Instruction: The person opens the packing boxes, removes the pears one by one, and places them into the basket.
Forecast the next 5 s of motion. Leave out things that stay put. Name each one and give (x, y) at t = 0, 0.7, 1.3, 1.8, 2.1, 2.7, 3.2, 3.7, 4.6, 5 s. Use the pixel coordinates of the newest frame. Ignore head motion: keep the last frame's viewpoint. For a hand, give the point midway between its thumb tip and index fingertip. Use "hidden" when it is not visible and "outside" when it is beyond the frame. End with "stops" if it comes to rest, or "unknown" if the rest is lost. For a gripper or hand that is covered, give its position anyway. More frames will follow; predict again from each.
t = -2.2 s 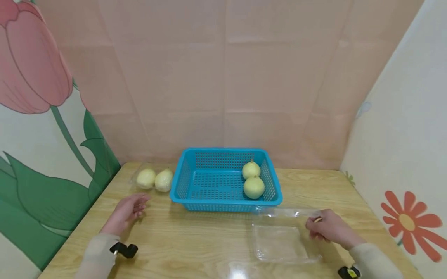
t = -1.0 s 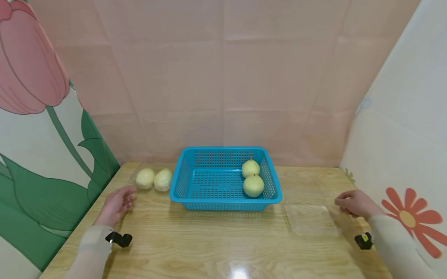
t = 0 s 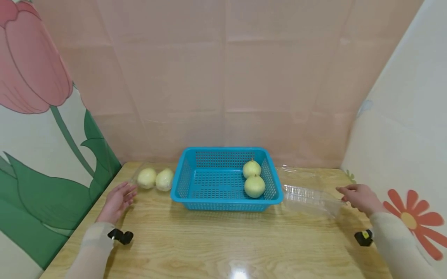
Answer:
clear plastic clamshell box: (154, 177) (153, 180) (150, 185) (147, 191) (145, 194) (143, 203) (142, 209) (144, 219) (165, 236) (188, 238)
pale yellow pear: (165, 180) (163, 182) (159, 186) (157, 193) (156, 197) (155, 205) (154, 212) (157, 223) (179, 238) (202, 240)
pale yellow pear: (147, 178) (144, 183) (139, 187) (136, 193) (135, 197) (131, 206) (130, 213) (132, 223) (152, 239) (175, 242)
left hand: (135, 184) (135, 186) (130, 189) (128, 193) (128, 198) (126, 206) (124, 214) (125, 222) (147, 237) (169, 238)

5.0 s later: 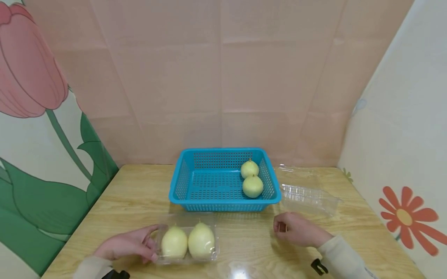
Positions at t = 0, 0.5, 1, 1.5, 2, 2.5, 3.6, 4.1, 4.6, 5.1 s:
clear plastic clamshell box: (187, 239) (214, 236) (228, 235) (235, 233) stops
pale yellow pear: (201, 241) (227, 235) (240, 231) (246, 227) stops
pale yellow pear: (175, 243) (201, 240) (217, 235) (223, 226) stops
left hand: (168, 240) (192, 236) (209, 234) (215, 235) (216, 235) (217, 236) (216, 243) stops
right hand: (283, 236) (277, 237) (263, 239) (237, 252) (226, 256) (225, 255) (213, 246) stops

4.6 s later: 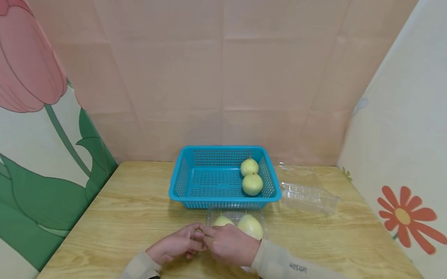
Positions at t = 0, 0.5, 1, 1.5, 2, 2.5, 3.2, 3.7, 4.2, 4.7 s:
clear plastic clamshell box: (237, 229) (237, 229) (236, 229) (236, 229) (236, 229) (235, 229) (235, 233) (233, 234) (229, 233) (224, 233)
pale yellow pear: (250, 228) (250, 228) (250, 228) (250, 228) (250, 228) (250, 228) (250, 228) (250, 228) (250, 228) (237, 239)
left hand: (216, 242) (216, 241) (216, 242) (216, 243) (216, 241) (215, 242) (214, 244) (213, 240) (209, 244) (202, 248)
right hand: (213, 242) (214, 243) (213, 243) (212, 243) (212, 244) (212, 243) (217, 234) (220, 226) (238, 234) (242, 237)

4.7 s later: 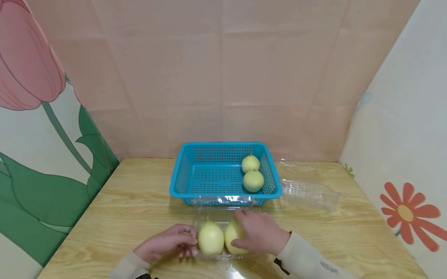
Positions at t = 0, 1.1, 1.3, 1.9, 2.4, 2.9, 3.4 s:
pale yellow pear: (236, 238) (233, 239) (234, 240) (242, 238) (264, 240) (274, 201) (247, 163)
left hand: (203, 245) (202, 233) stops
right hand: (242, 233) (238, 240) (239, 239) (249, 232) (271, 235) (277, 195) (255, 161)

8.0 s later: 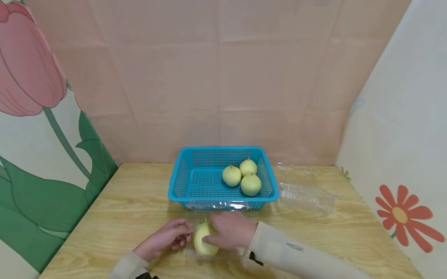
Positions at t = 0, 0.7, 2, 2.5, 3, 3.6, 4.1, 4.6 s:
clear plastic clamshell box: (219, 232) (218, 232) (218, 231) (217, 231) (215, 231) (212, 232) stops
pale yellow pear: (205, 239) (206, 240) (211, 241) (214, 239) (220, 236) (232, 244) (247, 238) (261, 224)
left hand: (200, 233) (200, 233) (200, 234) (199, 234) (196, 234) (194, 234) (192, 234) (190, 234)
right hand: (216, 235) (212, 236) (211, 242) (214, 239) (220, 236) (235, 245) (250, 239) (262, 223)

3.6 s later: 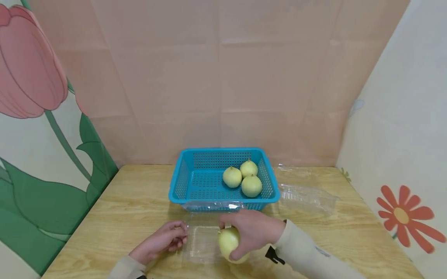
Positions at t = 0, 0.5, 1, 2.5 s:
pale yellow pear: (233, 245) (248, 239) (262, 225) (236, 181)
right hand: (235, 246) (250, 240) (262, 224) (239, 174)

